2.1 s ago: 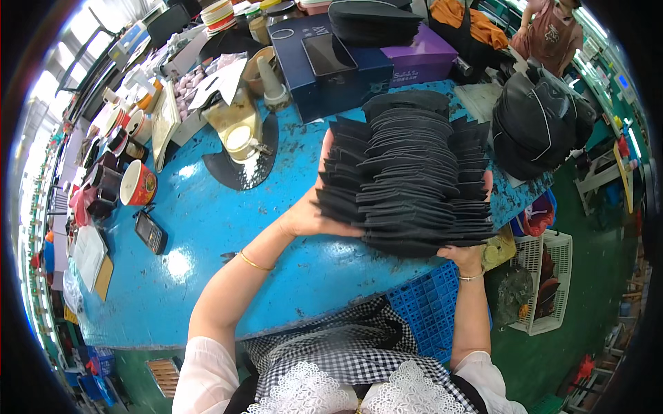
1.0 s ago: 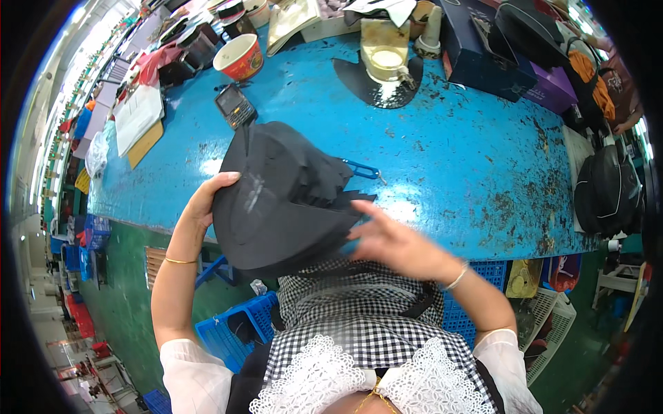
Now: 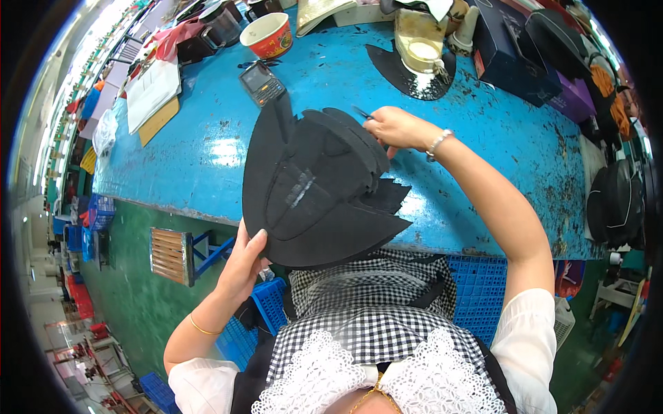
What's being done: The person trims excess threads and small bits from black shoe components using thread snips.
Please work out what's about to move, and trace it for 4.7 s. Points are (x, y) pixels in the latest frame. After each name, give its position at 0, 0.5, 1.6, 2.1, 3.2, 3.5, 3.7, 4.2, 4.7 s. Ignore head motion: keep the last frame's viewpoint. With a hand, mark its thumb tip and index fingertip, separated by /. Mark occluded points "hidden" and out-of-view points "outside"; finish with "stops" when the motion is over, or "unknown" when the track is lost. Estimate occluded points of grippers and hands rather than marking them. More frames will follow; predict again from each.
stack of black shoe uppers: (316, 186) (315, 189) (404, 179) (410, 191) (416, 181) (416, 181) (416, 181) (416, 181) (412, 187)
blue thread snips: (365, 114) (350, 124) (448, 252) hidden (453, 311) (463, 317) (483, 318) (508, 100) (478, 126)
long black fabric tape: hidden hidden hidden hidden (445, 311) (424, 305) (412, 310) (349, 198) (342, 143)
black shoe upper: (306, 188) (307, 191) (402, 151) (427, 175) (437, 144) (437, 144) (437, 144) (437, 144) (429, 185)
left hand: (263, 228)/(261, 205) (267, 219)/(297, 218) (375, 128)/(359, 97) (413, 168)/(405, 104) (399, 329)/(431, 316) (406, 320)/(401, 314) (369, 317)/(354, 315) (335, 214)/(342, 227) (324, 147)/(346, 167)
right hand: (367, 125)/(372, 141) (347, 134)/(355, 142) (449, 238)/(434, 232) (460, 250)/(456, 266) (434, 312)/(440, 304) (441, 311)/(441, 307) (459, 309)/(463, 307) (497, 94)/(485, 102) (466, 150)/(465, 133)

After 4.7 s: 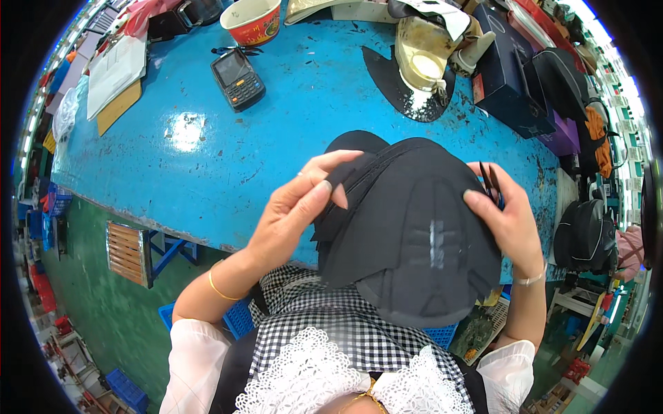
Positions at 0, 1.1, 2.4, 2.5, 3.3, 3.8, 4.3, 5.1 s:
stack of black shoe uppers: (402, 223) (398, 256) stops
blue thread snips: (491, 186) (476, 205) (458, 275) (458, 274) (456, 251) (424, 259) (528, 236) (441, 279)
long black fabric tape: (340, 178) (316, 247) (312, 238) (315, 236) (307, 235) (310, 191) (346, 208) (315, 240)
black shoe upper: (425, 230) (417, 266) (407, 259) (407, 259) (407, 259) (411, 244) (498, 229) (493, 212)
left hand: (319, 183)/(340, 205) (424, 261)/(416, 247) (421, 241)/(417, 219) (419, 235)/(412, 216) (412, 222)/(406, 212) (424, 117)/(428, 115) (434, 206)/(427, 195) (416, 266)/(410, 255)
right hand: (466, 196)/(465, 174) (455, 223)/(462, 186) (454, 283)/(464, 273) (454, 279)/(464, 269) (452, 260)/(463, 246) (437, 263)/(439, 247) (521, 235)/(513, 229) (452, 285)/(461, 280)

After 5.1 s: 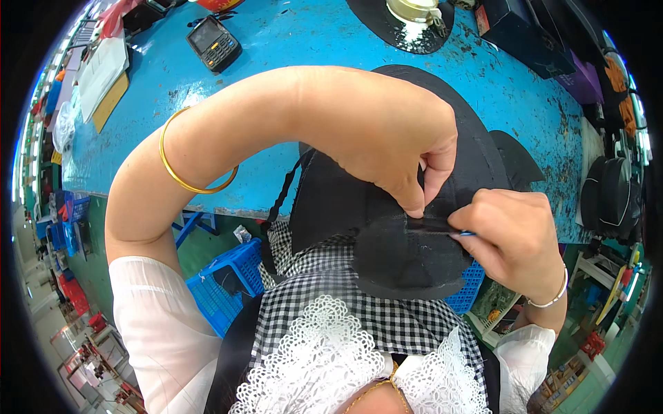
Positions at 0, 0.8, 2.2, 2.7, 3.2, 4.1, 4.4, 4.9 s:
blue thread snips: (445, 230) (464, 170) (432, 155) (548, 200) (574, 199) (479, 188) (446, 168) (352, 185)
long black fabric tape: (285, 188) (286, 179) (260, 108) (326, 108) (292, 195) (296, 177) (298, 174) (301, 174)
black shoe upper: (399, 207) (399, 207) (411, 177) (523, 186) (514, 144) stops
black shoe upper: hidden hidden hidden (409, 189) (409, 189) (409, 189) (409, 189) (412, 165)
left hand: (410, 212)/(403, 200) (399, 146)/(396, 137) outside (420, 89)/(398, 69) (414, 192)/(412, 180) (416, 151)/(406, 142) (424, 142)/(414, 132) (442, 86)/(431, 86)
right hand: (459, 238)/(469, 231) (465, 181)/(482, 172) (442, 171)/(456, 151) (549, 198)/(539, 186) (577, 197)/(570, 180) (463, 190)/(478, 180) (453, 179)/(474, 169) (383, 201)/(411, 180)

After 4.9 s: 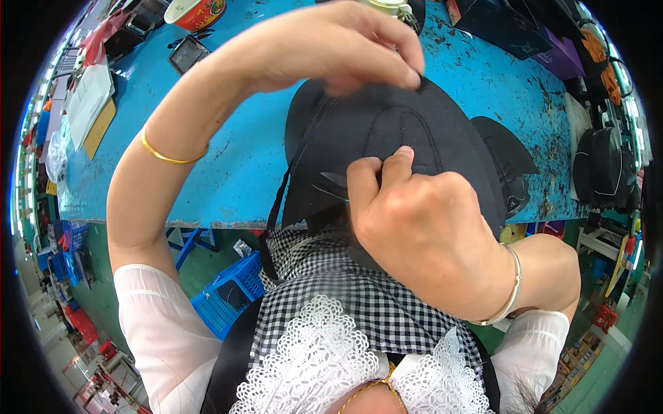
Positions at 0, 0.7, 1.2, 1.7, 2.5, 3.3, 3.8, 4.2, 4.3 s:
blue thread snips: (337, 186) (567, 140) (555, 192) (531, 183) (455, 161) (348, 201) (578, 171) (559, 191) (557, 186)
long black fabric tape: (285, 181) (245, 134) (285, 185) (283, 183) (283, 179) (396, 102) (262, 96) (342, 81) (404, 91)
black shoe upper: (394, 160) (518, 132) (512, 159) (512, 159) (512, 159) (512, 159) hidden hidden hidden
black shoe upper: hidden (408, 176) (408, 176) (408, 176) (408, 176) (397, 152) (529, 148) (505, 178) (505, 178)
left hand: (412, 78)/(401, 80) (321, 3)/(302, 16) (408, 157)/(402, 147) (418, 171)/(411, 156) (413, 139)/(398, 130) (391, 121)/(382, 109) outside (399, 86)/(382, 71) (412, 136)/(407, 123)
right hand: (370, 199)/(393, 175) (554, 135)/(538, 116) (556, 182)/(547, 174) (520, 172)/(521, 157) (452, 169)/(464, 157) (396, 198)/(400, 158) (560, 150)/(548, 147) (560, 191)/(552, 179) (561, 187)/(553, 174)

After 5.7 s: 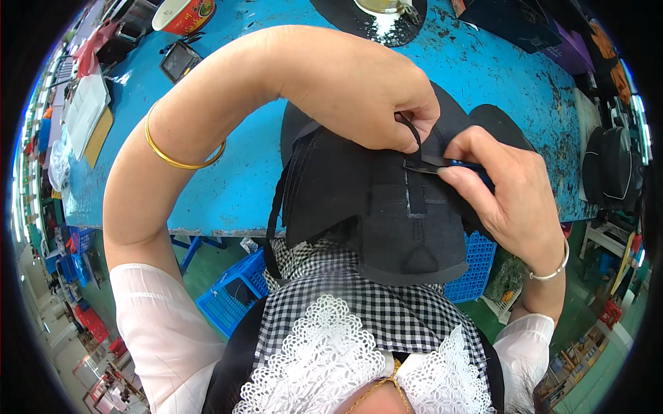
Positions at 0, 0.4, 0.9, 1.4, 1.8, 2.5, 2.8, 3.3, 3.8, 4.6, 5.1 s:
blue thread snips: (448, 165) (392, 200) (559, 96) hidden hidden hidden (557, 181) (552, 168) (490, 118) (454, 204) (439, 153)
long black fabric tape: (278, 197) (275, 201) (269, 118) hidden hidden (547, 211) (354, 173) (114, 186) (263, 199) (271, 195) (270, 196)
black shoe upper: (399, 186) (399, 186) (480, 85) (518, 114) (519, 116) (535, 118) (520, 156) (505, 164) stops
left hand: (403, 144)/(392, 132) (407, 132)/(396, 119) outside (480, 228)/(493, 224) (461, 217)/(467, 205) (552, 265)/(553, 249) (383, 15)/(311, 6) unknown
right hand: (442, 171)/(466, 158) (410, 214)/(423, 172) (529, 109)/(515, 86) (544, 131)/(537, 119) (546, 138)/(542, 125) (556, 149)/(556, 130) (552, 175)/(546, 159) (541, 170)/(530, 156) (468, 137)/(469, 103) (452, 217)/(461, 204) (440, 165)/(455, 147)

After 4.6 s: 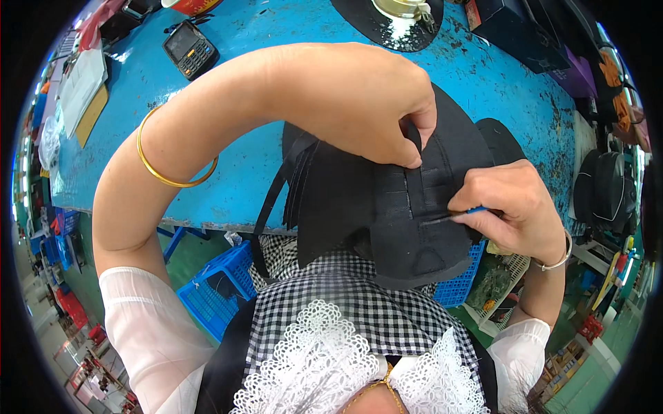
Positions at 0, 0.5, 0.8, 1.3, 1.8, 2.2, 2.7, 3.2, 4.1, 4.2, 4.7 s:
blue thread snips: (458, 214) (448, 163) (471, 185) (366, 207) (587, 183) (567, 208) (440, 212) (461, 178) (362, 200) (351, 204) (576, 187)
long black fabric tape: (273, 191) (272, 192) (271, 197) (257, 152) (264, 135) (278, 199) (277, 205) (281, 197) (258, 136) (246, 127) (271, 173)
black shoe upper: (402, 191) (402, 191) (402, 191) (400, 172) (544, 152) (514, 179) stops
black shoe upper: hidden hidden hidden hidden (406, 190) (406, 190) (406, 190) (406, 190) (398, 166) (399, 166) (538, 175)
left hand: (408, 159)/(400, 141) (400, 149)/(392, 139) (400, 137)/(387, 131) outside (382, 35)/(345, 41) (411, 185)/(404, 171) (402, 164)/(389, 139) (398, 151)/(388, 139) outside unknown
right hand: (455, 227)/(465, 215) (448, 175)/(464, 159) (452, 194)/(461, 170) (388, 220)/(401, 184) (579, 183)/(571, 166) (563, 208)/(558, 201) (452, 219)/(458, 209) (447, 181)/(459, 163) (386, 205)/(408, 187) (396, 201)/(409, 188) (563, 199)/(556, 182)

